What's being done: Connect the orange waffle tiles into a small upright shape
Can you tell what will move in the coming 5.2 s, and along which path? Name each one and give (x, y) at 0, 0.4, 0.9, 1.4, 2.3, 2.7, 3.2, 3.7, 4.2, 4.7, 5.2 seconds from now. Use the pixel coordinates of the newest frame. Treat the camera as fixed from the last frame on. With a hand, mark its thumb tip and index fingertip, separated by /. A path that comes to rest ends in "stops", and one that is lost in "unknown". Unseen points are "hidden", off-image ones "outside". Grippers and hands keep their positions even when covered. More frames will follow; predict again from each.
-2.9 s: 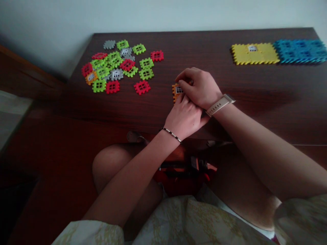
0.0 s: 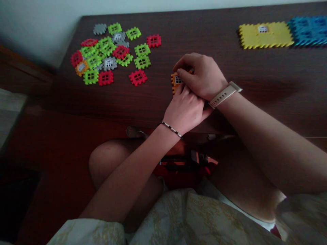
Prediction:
right hand: (180, 73)/(173, 75) (178, 74)/(173, 76) (179, 74)/(174, 76) (178, 74)/(174, 77) (176, 74)/(171, 76) (177, 72)/(172, 76) (178, 72)/(173, 76) (173, 79)/(166, 73) (180, 74)/(173, 74) stops

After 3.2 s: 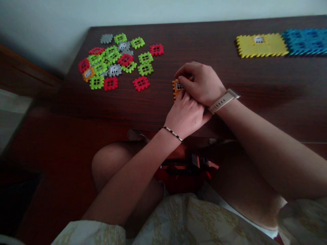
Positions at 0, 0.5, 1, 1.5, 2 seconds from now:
right hand: (179, 79)/(174, 82) (175, 86)/(168, 80) (181, 81)/(174, 81) stops

